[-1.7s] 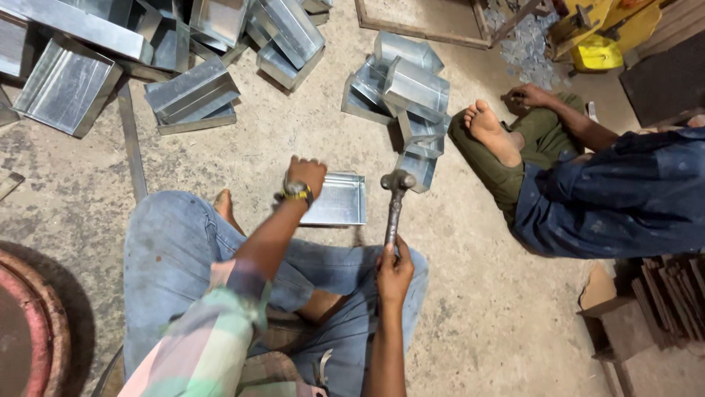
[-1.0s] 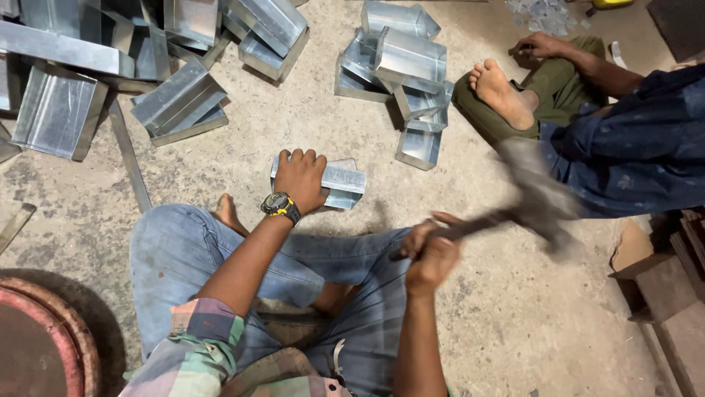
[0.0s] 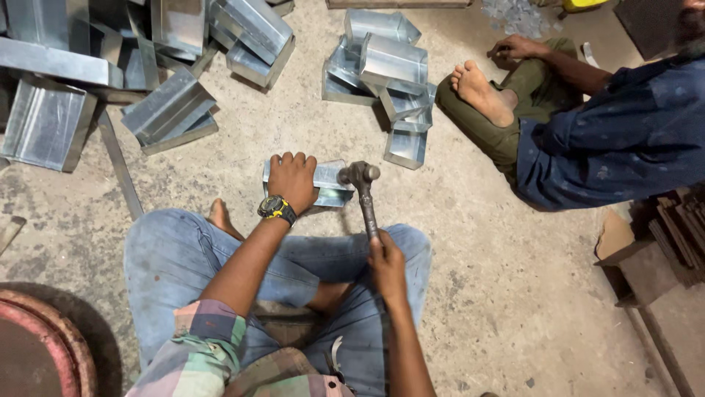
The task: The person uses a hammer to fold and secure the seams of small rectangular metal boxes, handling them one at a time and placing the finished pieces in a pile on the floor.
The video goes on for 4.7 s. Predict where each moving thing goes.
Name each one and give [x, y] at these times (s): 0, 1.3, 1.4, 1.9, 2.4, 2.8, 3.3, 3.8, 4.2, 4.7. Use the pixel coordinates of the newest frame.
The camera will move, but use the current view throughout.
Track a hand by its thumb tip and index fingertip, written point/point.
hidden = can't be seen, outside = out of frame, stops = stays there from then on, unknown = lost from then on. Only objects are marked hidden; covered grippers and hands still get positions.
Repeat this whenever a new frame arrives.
ball-peen hammer: [366, 202] [342, 198] [349, 204] [406, 191] [386, 194] [385, 196] [360, 201] [329, 205] [400, 198] [389, 205]
rectangular sheet-metal box: [308, 183] [340, 177] [341, 177] [318, 178] [317, 182] [318, 181] [347, 181] [336, 176] [310, 185] [317, 189]
left hand: [309, 181]/[310, 170] [312, 197]/[305, 183] [309, 197]/[303, 181] [314, 175]/[315, 165] [313, 175]/[314, 167] [317, 182]/[317, 167] [318, 202]/[303, 182] [309, 199]/[302, 182] [309, 175]/[310, 169] [293, 188]/[288, 164]
right hand: [372, 236]/[369, 231] [350, 251]/[359, 219] [352, 252]/[362, 220] [404, 239]/[416, 210] [381, 231]/[391, 209] [382, 238]/[394, 211] [357, 248]/[371, 217] [353, 255]/[358, 222] [392, 246]/[409, 217] [383, 247]/[398, 222]

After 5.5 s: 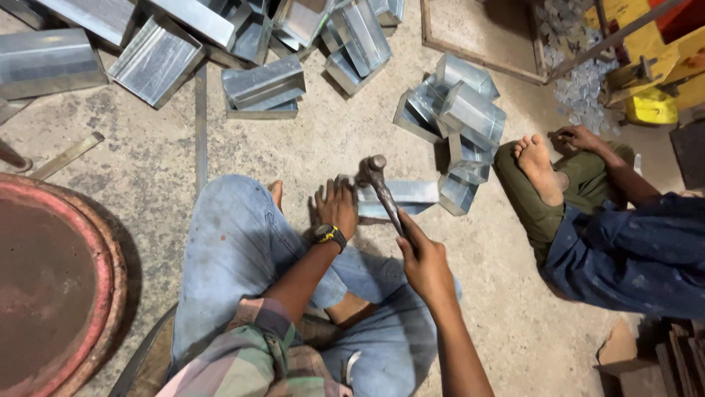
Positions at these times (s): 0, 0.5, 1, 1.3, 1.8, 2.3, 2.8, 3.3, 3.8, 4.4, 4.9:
ball-peen hammer: [386, 198] [381, 203] [393, 212] [381, 214] [381, 214] [379, 217] [464, 237] [451, 231] [457, 240] [549, 259] [488, 248]
rectangular sheet-metal box: [397, 197] [394, 194] [396, 197] [394, 197] [395, 195] [393, 195] [373, 193] [388, 191] [386, 182] [369, 192] [370, 192]
left hand: [353, 205]/[346, 184] [349, 201]/[344, 178] [349, 200]/[345, 176] [348, 200]/[345, 175] [346, 196]/[344, 173] [348, 195]/[346, 174] [366, 183]/[369, 176] [387, 176]/[388, 172] [358, 180]/[352, 152] [366, 190]/[369, 178] [366, 187]/[371, 181]
right hand: [399, 240]/[403, 208] [393, 246]/[399, 218] [396, 259]/[405, 235] [389, 260]/[398, 238] [387, 259]/[396, 236] [382, 263]/[392, 241] [447, 289]/[468, 268] [440, 280]/[457, 260] [443, 279]/[459, 261] [484, 287]/[517, 281] [456, 290]/[481, 273]

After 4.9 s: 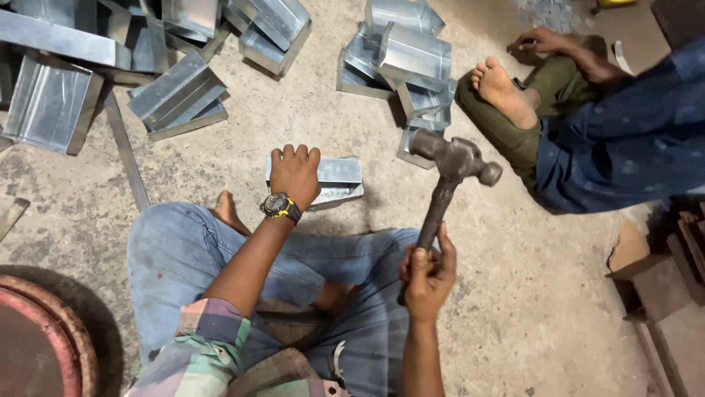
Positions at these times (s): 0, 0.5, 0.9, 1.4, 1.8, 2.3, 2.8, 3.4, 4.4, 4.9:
ball-peen hammer: [441, 202] [399, 207] [455, 189] [369, 179] [372, 191] [394, 189] [397, 192] [404, 201] [363, 229] [365, 224]
rectangular sheet-metal box: [314, 176] [312, 178] [349, 167] [348, 173] [344, 181] [315, 178] [331, 169] hidden hidden hidden
wide rectangular sheet-metal box: [416, 150] [416, 150] [416, 150] [416, 150] [416, 150] [416, 150] [416, 150] [416, 150] [416, 150] [407, 174]
left hand: [308, 173]/[311, 165] [309, 167]/[312, 162] [317, 187]/[309, 166] [323, 192]/[312, 172] [312, 184]/[309, 170] [317, 173]/[320, 160] [320, 176]/[322, 156] outside [404, 189]/[418, 161] [400, 193]/[398, 187]
right hand: [418, 254]/[440, 230] [389, 251]/[403, 227] [432, 262]/[460, 228] [391, 238]/[394, 207] [385, 240]/[390, 207] [391, 236]/[401, 214] [394, 237]/[403, 216] [395, 227]/[407, 211] [359, 255]/[365, 231] [361, 252]/[368, 230]

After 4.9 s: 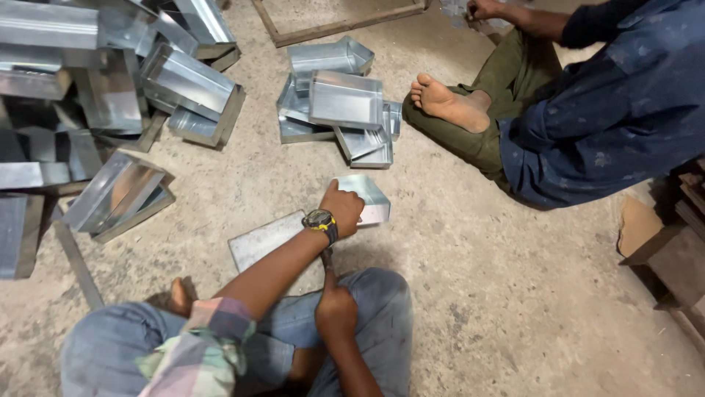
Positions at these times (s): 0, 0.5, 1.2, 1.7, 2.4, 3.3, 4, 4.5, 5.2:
ball-peen hammer: [327, 262] [334, 269] [335, 264] [338, 267] [378, 241] [356, 238] [326, 242] [361, 243] [360, 245]
wide rectangular sheet-metal box: [358, 200] [283, 230] [290, 226] [287, 229] [280, 217] [277, 240] [280, 249] [280, 245] [268, 222]
left hand: [355, 222]/[351, 216] [335, 239]/[327, 232] [234, 214]/[263, 214] [286, 221]/[261, 189] [282, 220]/[258, 186] [282, 252]/[257, 211] [286, 254]/[264, 219] [279, 235]/[266, 217] [287, 229]/[266, 187]
right hand: [329, 293]/[332, 268] [337, 291]/[336, 266] [342, 282]/[340, 263] [338, 283]/[344, 265] [357, 293]/[374, 260] [349, 290]/[362, 259] [333, 273]/[340, 249] [361, 270]/[368, 250] [359, 287]/[370, 258]

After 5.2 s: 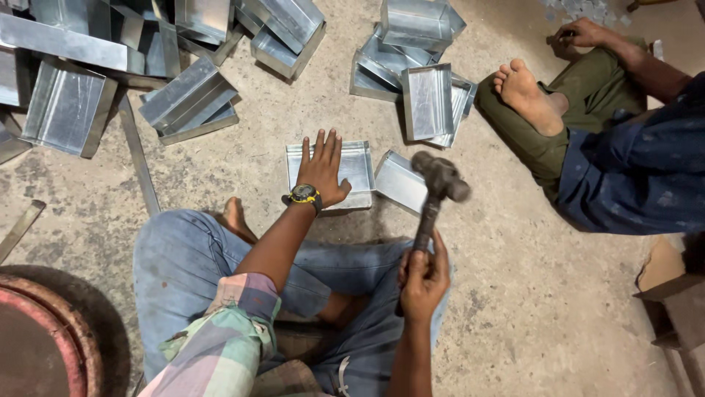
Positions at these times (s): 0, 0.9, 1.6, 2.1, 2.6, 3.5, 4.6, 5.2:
ball-peen hammer: [428, 215] [397, 209] [422, 199] [402, 192] [436, 209] [406, 199] [340, 196] [352, 213]
wide rectangular sheet-metal box: [328, 169] [336, 166] [333, 170] [329, 178] [330, 182] [332, 180] [361, 186] [359, 181]
left hand: [346, 181]/[337, 135] [358, 185]/[344, 158] [352, 203]/[332, 190] [355, 190]/[339, 170] [347, 191]/[335, 170] [334, 173]/[338, 163] [319, 197]/[309, 177] [321, 204]/[307, 176]
right hand: [418, 253]/[434, 230] [395, 244]/[405, 222] [412, 240]/[429, 215] [398, 228]/[409, 208] [427, 257]/[443, 226] [400, 237]/[413, 214] [352, 232]/[353, 201] [355, 259]/[359, 233]

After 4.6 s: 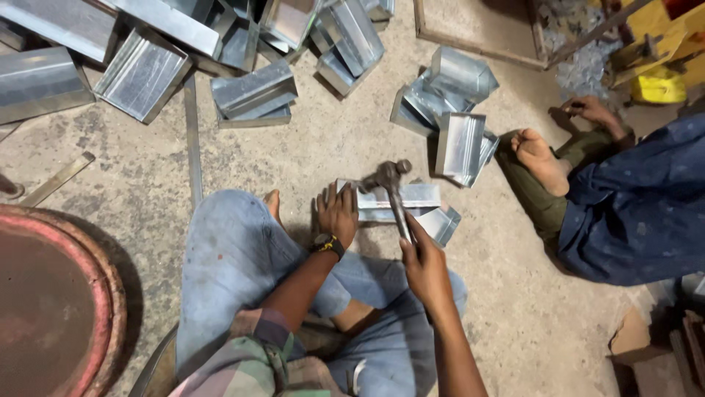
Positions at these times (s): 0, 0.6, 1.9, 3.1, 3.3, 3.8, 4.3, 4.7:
ball-peen hammer: [397, 204] [403, 222] [491, 238] [427, 218] [439, 227] [455, 233] [450, 233] [477, 263]
wide rectangular sheet-metal box: [398, 201] [396, 196] [371, 190] [377, 189] [377, 190] [372, 61] hidden hidden
small sheet-metal box: [436, 224] [436, 224] [436, 224] [436, 224] [436, 224] [436, 224] [436, 224] [451, 207]
left hand: [355, 203]/[351, 182] [355, 210]/[349, 181] [373, 185]/[377, 178] [376, 188]/[381, 177] [381, 194]/[386, 178] [347, 43]/[346, 44] [373, 65]/[358, 45] [424, 219]/[428, 209]
right hand: [401, 239]/[408, 211] [397, 265]/[407, 241] [470, 274]/[495, 253] [416, 254]/[432, 235] [424, 262]/[443, 243] [433, 259]/[453, 245] [431, 259]/[448, 245] [457, 277]/[469, 270]

